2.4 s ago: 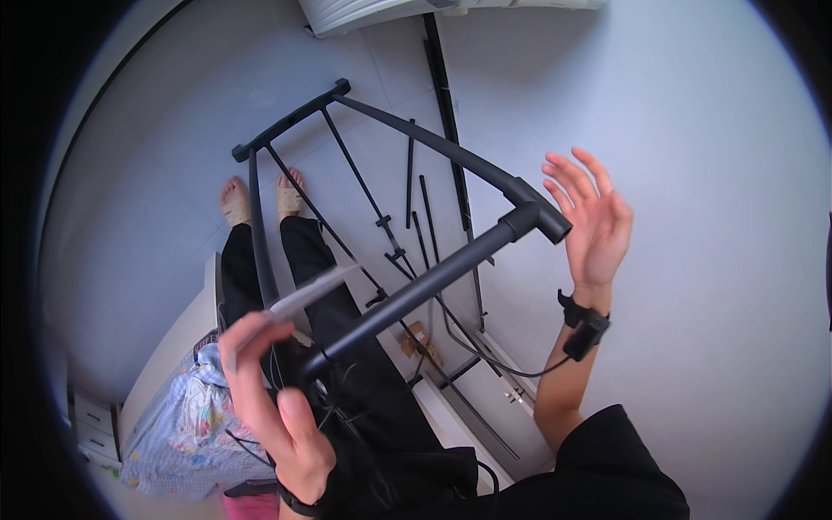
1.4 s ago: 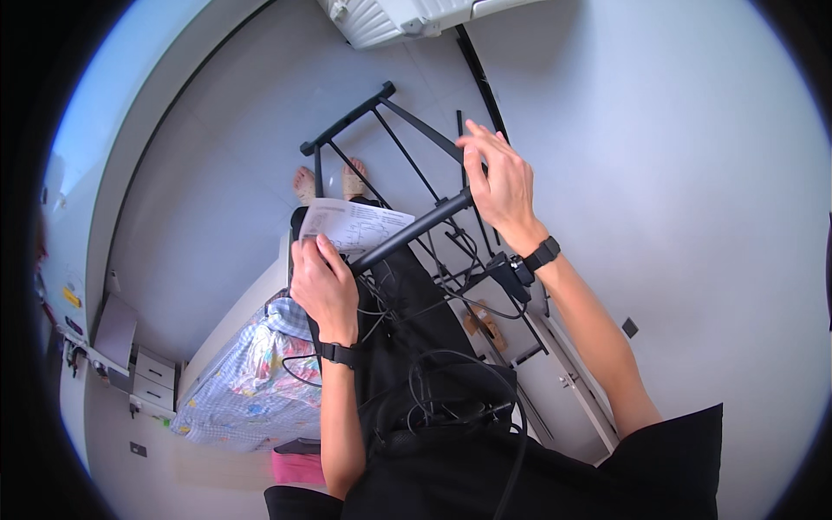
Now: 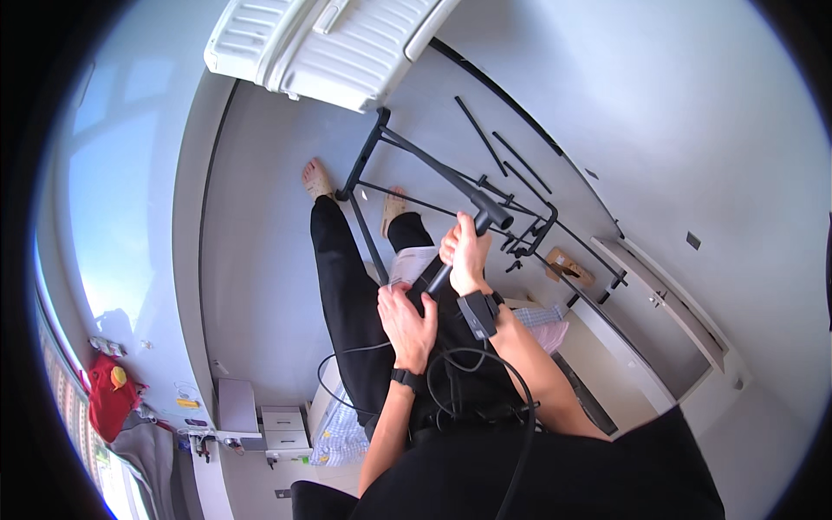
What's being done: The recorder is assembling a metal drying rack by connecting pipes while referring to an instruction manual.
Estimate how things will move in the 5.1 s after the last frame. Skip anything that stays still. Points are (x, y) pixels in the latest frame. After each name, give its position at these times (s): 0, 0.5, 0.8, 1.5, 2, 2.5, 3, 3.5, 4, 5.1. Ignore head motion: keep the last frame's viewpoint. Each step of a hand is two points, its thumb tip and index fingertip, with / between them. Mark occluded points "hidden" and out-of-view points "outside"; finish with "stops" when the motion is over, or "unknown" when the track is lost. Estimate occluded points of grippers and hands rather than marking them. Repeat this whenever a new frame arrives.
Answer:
black metal rack frame: (435, 192) (433, 189) (449, 189) (464, 196) (458, 189) (466, 195) (466, 196) (471, 198) (476, 205) (480, 205)
white instruction sheet: (412, 266) (423, 266) (417, 262) (403, 255) (394, 250) (401, 260) (390, 247) (376, 230) (358, 208) (442, 306)
left hand: (424, 294)/(408, 287) (439, 276)/(429, 271) (426, 274)/(414, 263) (413, 265)/(403, 260) (377, 256)/(370, 256) (383, 265)/(377, 263) (390, 266)/(384, 262) (372, 257)/(367, 250) (350, 233)/(331, 216) (442, 308)/(445, 302)
right hand: (462, 211)/(466, 238) (450, 222)/(447, 243) (432, 217)/(425, 238) (424, 210)/(419, 227) (411, 208)/(403, 228) (417, 213)/(412, 221) (419, 217)/(414, 232) (411, 205)/(404, 221) (469, 250)/(469, 240) (463, 338)/(459, 339)

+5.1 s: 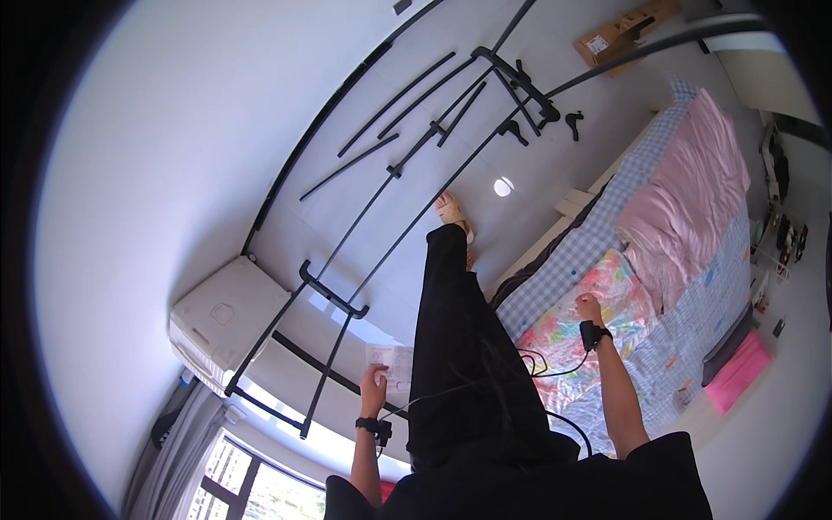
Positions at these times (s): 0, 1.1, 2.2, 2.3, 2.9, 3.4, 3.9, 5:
white instruction sheet: (390, 367) hidden (442, 222) (442, 222) (442, 222) (442, 222) (441, 271) (503, 211)
short black crossbar with T-connectors: (416, 149) (416, 152) (421, 207) (420, 226) (407, 285) (428, 259) (425, 248) (425, 248)
black metal pipe: (348, 166) (348, 166) (348, 166) (348, 166) (348, 166) (357, 143) (451, 55) (590, 61)
left hand: (382, 373)/(385, 364) (506, 293)/(484, 298) (453, 229)/(444, 224) (450, 219)/(446, 217) (416, 281)/(422, 282) (433, 262)/(442, 266) (416, 276)/(412, 279) (452, 271)/(438, 270)
right hand: (578, 292)/(579, 297) (443, 141)/(434, 135) (467, 201)/(455, 194) (463, 215)/(450, 208) (393, 136)/(388, 134) (378, 139)/(376, 136) (523, 125)/(515, 113) (544, 96)/(545, 98)

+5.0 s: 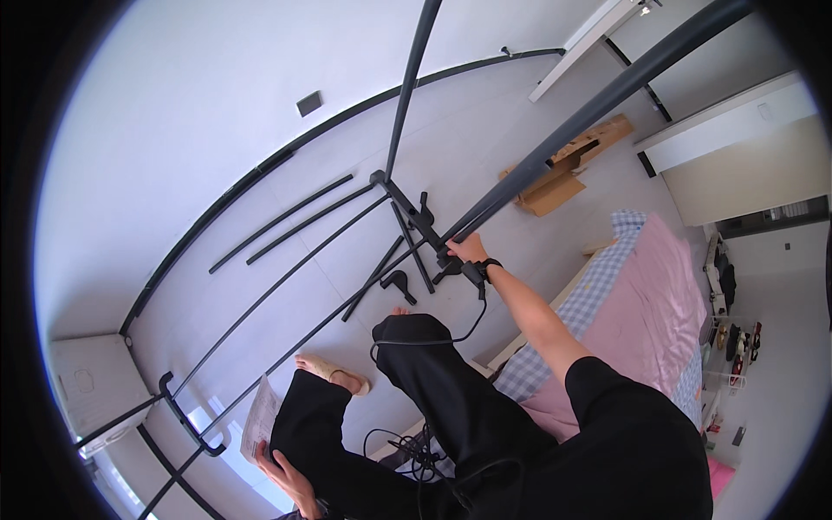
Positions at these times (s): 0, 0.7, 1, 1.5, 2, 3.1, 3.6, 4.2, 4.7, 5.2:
white instruction sheet: (260, 422) (245, 428) (239, 409) (239, 404) (234, 410) (299, 425) (279, 510) (323, 384) (388, 376) (388, 376)
black metal pipe: (510, 191) (312, 295) (320, 284) (311, 288) stops
black metal pipe: (279, 218) (279, 218) (279, 218) (279, 218) (279, 218) (191, 198) (550, 236) (500, 181) (508, 141) (179, 504)
left hand: (272, 452)/(259, 444) (279, 452)/(265, 442) (278, 458)/(267, 450) (267, 460)/(261, 457) (251, 453)/(249, 454) (314, 446)/(302, 440) (296, 517)/(277, 510) (342, 387)/(324, 385) (383, 360)/(345, 339) (336, 458)/(336, 455)
right hand: (444, 239)/(445, 241) (391, 270)/(393, 264) (355, 256)/(355, 254) (346, 264)/(344, 261) (306, 214)/(303, 209) (315, 242)/(312, 226) (481, 245)/(483, 238) (458, 225)/(464, 220) (450, 246)/(460, 233) (636, 234)/(670, 184)

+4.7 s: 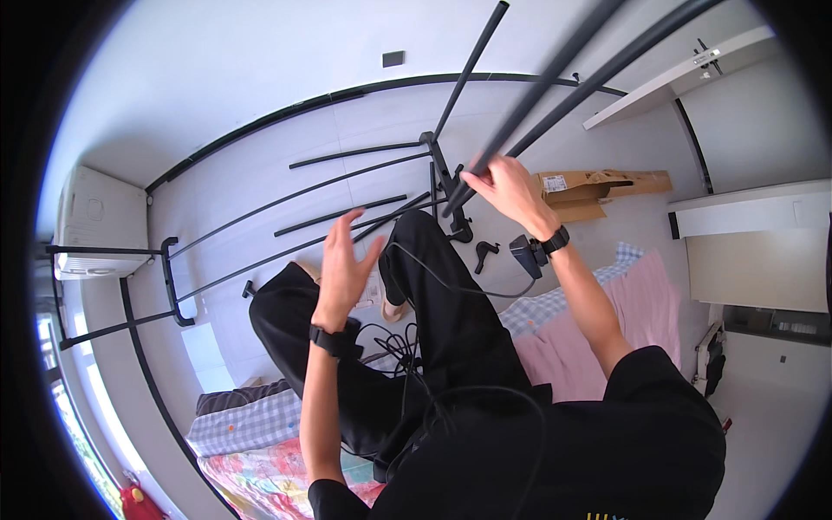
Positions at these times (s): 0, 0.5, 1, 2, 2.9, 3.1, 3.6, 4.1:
black metal rack frame: (312, 214) (312, 214) (312, 214) (320, 245) (287, 260) (279, 277) (273, 281) (282, 283)
black metal pipe: (526, 104) (182, 204) (167, 347) (162, 385) (154, 412) (162, 455) (182, 486) outside
long black metal pipe: (591, 84) (591, 84) (562, 98) (561, 96) (457, 85) (434, 75) (450, 87) (444, 115)
left hand: (382, 241)/(360, 213) (312, 264)/(313, 265) (294, 339)/(300, 346) (292, 376)/(298, 377) (283, 403)/(288, 397) (281, 434)/(284, 429) (276, 466)/(279, 460) (285, 500)/(291, 495)
right hand: (467, 174)/(478, 171) (577, 140)/(609, 119) (563, 76)/(558, 87) (558, 82)/(543, 102) (438, 84)/(438, 112) (415, 67)/(422, 99) (428, 92)/(428, 119) (430, 104)/(436, 125)

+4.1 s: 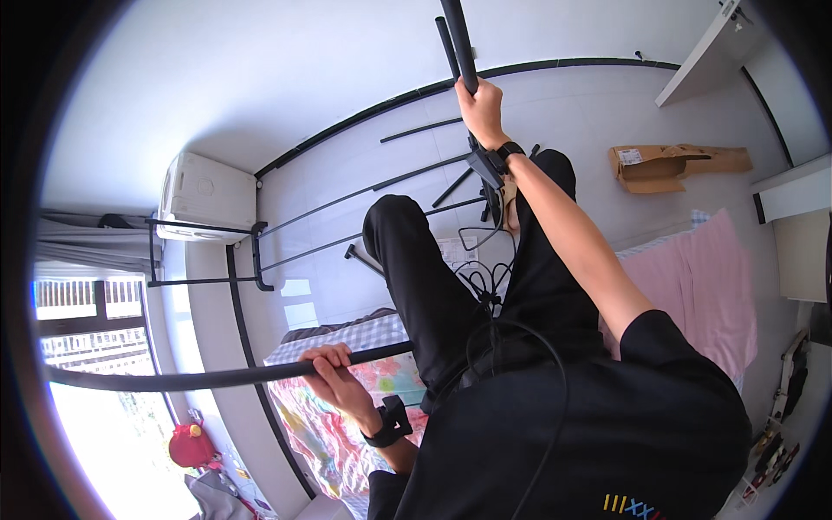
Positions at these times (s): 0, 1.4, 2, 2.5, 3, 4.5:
black metal pipe: (227, 378) (351, 165) (356, 161) (359, 167) (364, 171) (283, 164)
long black metal pipe: (469, 81) (488, 77) (504, 81) (520, 92) (506, 113) (508, 112)
left hand: (314, 354)/(321, 353) (388, 194)/(394, 205) (397, 188)/(401, 202) (398, 202)/(405, 212) (393, 199)/(397, 212) (353, 210)/(376, 218)
right hand: (458, 75)/(467, 90) (469, 97)/(481, 117) (479, 108)/(483, 126) (485, 118)/(493, 137) (475, 148)/(494, 151) (520, 120)/(525, 113)

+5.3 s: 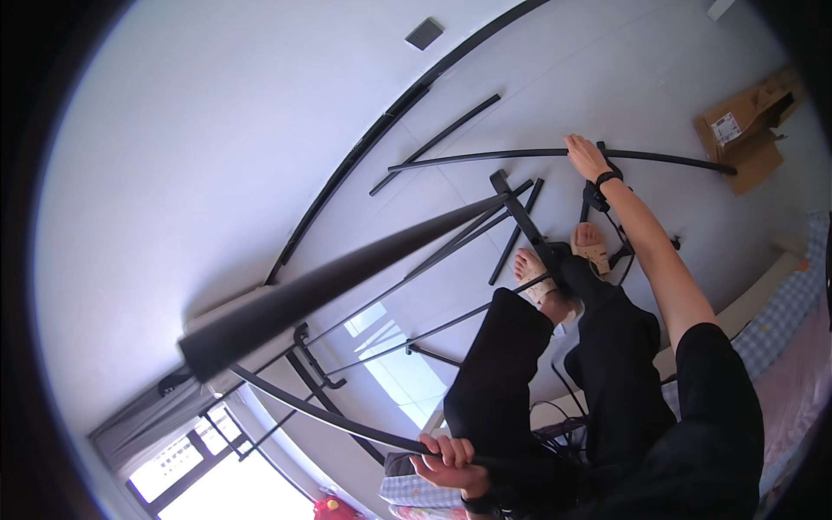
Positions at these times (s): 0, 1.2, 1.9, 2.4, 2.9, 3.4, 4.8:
black metal pipe: (345, 424) hidden (591, 482) (629, 425) (564, 459) (557, 509) (542, 462)
long black metal pipe: (562, 152) (555, 181) stops
left hand: (408, 452)/(434, 447) outside (480, 432)/(434, 419) (480, 430)/(431, 419) outside outside outside

